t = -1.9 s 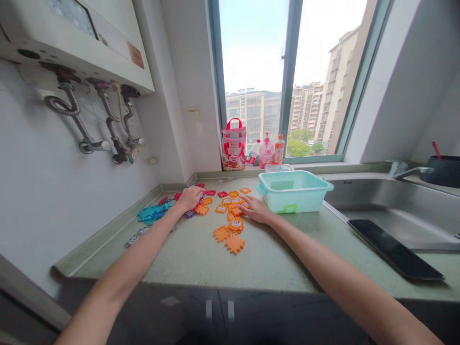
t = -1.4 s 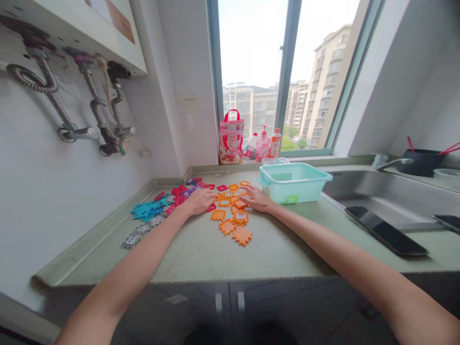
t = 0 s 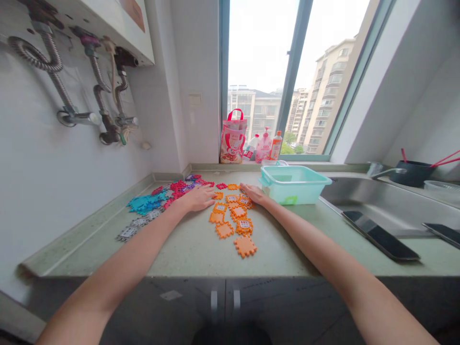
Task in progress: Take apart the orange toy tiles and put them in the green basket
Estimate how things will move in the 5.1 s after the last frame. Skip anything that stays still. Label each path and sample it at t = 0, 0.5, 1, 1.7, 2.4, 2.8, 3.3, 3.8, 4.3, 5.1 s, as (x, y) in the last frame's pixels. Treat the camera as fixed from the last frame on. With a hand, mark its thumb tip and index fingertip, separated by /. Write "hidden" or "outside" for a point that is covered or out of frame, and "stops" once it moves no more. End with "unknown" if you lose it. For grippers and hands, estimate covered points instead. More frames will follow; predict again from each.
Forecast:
stack of orange tiles: (216, 218) (216, 218) (217, 215) (219, 214) (218, 208) (217, 206) (218, 208) (220, 207) (218, 207) (226, 223)
stack of orange tiles with white inserts: (244, 225) (244, 225) (251, 215) (251, 208) (251, 210) (250, 210) (247, 222) (246, 223) (252, 211) (251, 213)
left hand: (214, 202)/(216, 198) (217, 205)/(218, 195) (213, 224)/(218, 211) (216, 227)/(218, 216) (217, 216)/(217, 204) (214, 213)/(213, 204) (217, 216)/(212, 209) (221, 215)/(217, 206) (215, 215)/(214, 207) (226, 237)/(224, 225)
right hand: (239, 183)/(239, 192) (251, 195)/(245, 191) (251, 210)/(248, 207) (242, 213)/(239, 204) (246, 218)/(239, 208) (245, 216)/(242, 211) (250, 231)/(242, 223) (247, 236)/(240, 224) (257, 218)/(252, 208) (253, 222)/(256, 217)

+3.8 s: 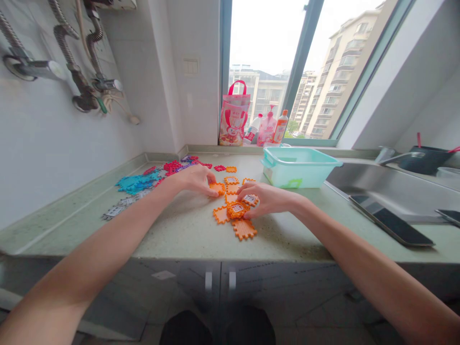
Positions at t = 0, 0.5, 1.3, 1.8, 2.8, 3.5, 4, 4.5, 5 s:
stack of orange tiles: (217, 189) (214, 188) (222, 204) (220, 179) (230, 179) (226, 178) stops
stack of orange tiles with white inserts: (244, 204) (251, 192) (250, 195) (251, 185) (248, 181) (244, 183) (243, 161) (233, 167) (248, 176)
left hand: (217, 196)/(213, 187) (211, 196)/(210, 188) (222, 218)/(219, 206) (224, 188)/(220, 179) (232, 186)/(235, 176) (226, 186)/(230, 177) (227, 187)/(229, 179) stops
right hand: (245, 217)/(238, 206) (256, 200)/(251, 189) (251, 204)/(255, 199) (255, 192)/(257, 188) (243, 186)/(242, 180) (241, 191)/(235, 179) (235, 165)/(238, 158) (229, 171)/(228, 166) (246, 180)/(245, 175)

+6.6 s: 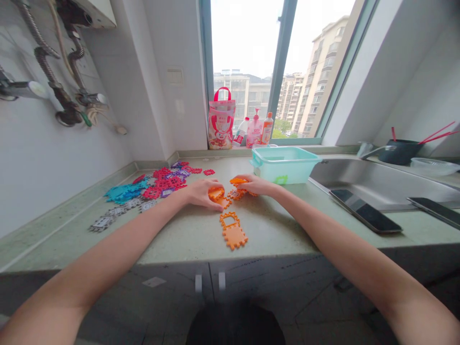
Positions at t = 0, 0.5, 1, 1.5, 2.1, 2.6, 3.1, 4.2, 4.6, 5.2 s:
stack of orange tiles: (216, 194) (220, 192) (221, 192) (221, 193) (221, 191) (221, 190) (222, 186) (221, 179) (217, 183) (218, 184)
stack of orange tiles with white inserts: (239, 181) (264, 142) (273, 158) hidden hidden hidden hidden hidden hidden hidden
orange tile with white window: (236, 195) (236, 195) (236, 195) (236, 195) (237, 193) (268, 149) hidden hidden hidden hidden
left hand: (222, 211)/(223, 197) (228, 207)/(222, 194) (229, 207)/(221, 194) (228, 207)/(221, 194) (228, 204)/(220, 191) (228, 202)/(219, 191) (228, 196)/(221, 182) (224, 191)/(224, 172) stops
right hand: (235, 188)/(232, 186) (257, 146)/(254, 142) (269, 164)/(274, 161) (253, 138)/(252, 129) (240, 201)/(230, 189) (263, 154)/(260, 146) (235, 167)/(236, 161) (230, 179)/(230, 180) (274, 149)/(270, 147) (272, 155)/(267, 152)

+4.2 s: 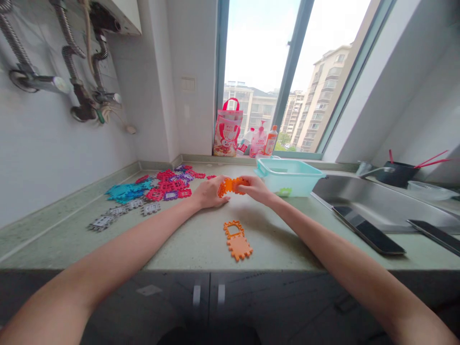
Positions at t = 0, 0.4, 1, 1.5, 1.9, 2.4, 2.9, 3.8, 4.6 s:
orange frame tile: (234, 229) (234, 229) (234, 229) (234, 229) (234, 229) (234, 229) (234, 229) (234, 229) (239, 244)
stack of orange tiles: (227, 186) (221, 190) (222, 190) (227, 194) (228, 194) (262, 153) (286, 166) hidden hidden
left hand: (229, 198)/(230, 180) (228, 195)/(227, 178) (228, 198)/(230, 179) (227, 195)/(236, 174) (230, 200)/(245, 185) (228, 192)/(231, 167) (225, 193)/(230, 171) (224, 194)/(227, 176) (224, 195)/(226, 178)
right hand: (236, 187)/(236, 188) (281, 161)/(276, 159) (278, 167)/(273, 163) (227, 189)/(224, 194) (223, 200)/(224, 198) (264, 160)/(267, 158) (289, 170)/(292, 166) (229, 223)/(224, 219) (239, 242)/(241, 242)

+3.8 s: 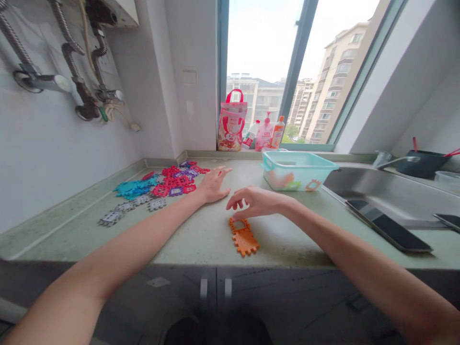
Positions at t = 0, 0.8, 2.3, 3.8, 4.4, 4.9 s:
solid orange tile: (246, 242) (249, 245) (237, 208) stops
orange frame tile: (239, 224) (244, 239) (237, 185) (228, 194) (230, 192) (230, 187)
left hand: (229, 189)/(231, 170) (228, 190)/(230, 172) (235, 194)/(236, 181) (234, 200)/(223, 191) (229, 196)/(227, 190) (230, 192)/(227, 183)
right hand: (234, 218)/(229, 213) (243, 237)/(245, 237) (235, 184)/(231, 183) (230, 175)/(229, 175) (243, 190)/(242, 189) (245, 191)/(247, 189)

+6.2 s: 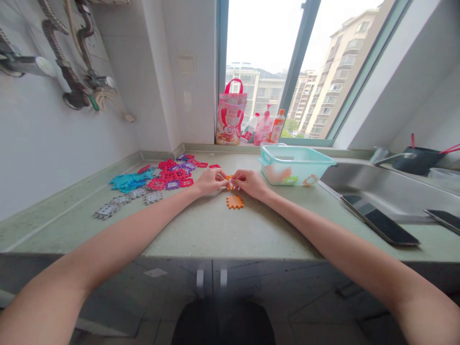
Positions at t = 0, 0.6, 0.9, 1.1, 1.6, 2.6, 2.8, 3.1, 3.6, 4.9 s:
right hand: (232, 181)/(232, 183) (232, 182)/(233, 184) (233, 181)/(236, 177) (233, 180)/(239, 178) (235, 182)/(233, 171) (231, 183)/(233, 186) (230, 180)/(231, 177) (236, 174)/(237, 176) (233, 177)/(235, 176) (231, 182)/(237, 181)

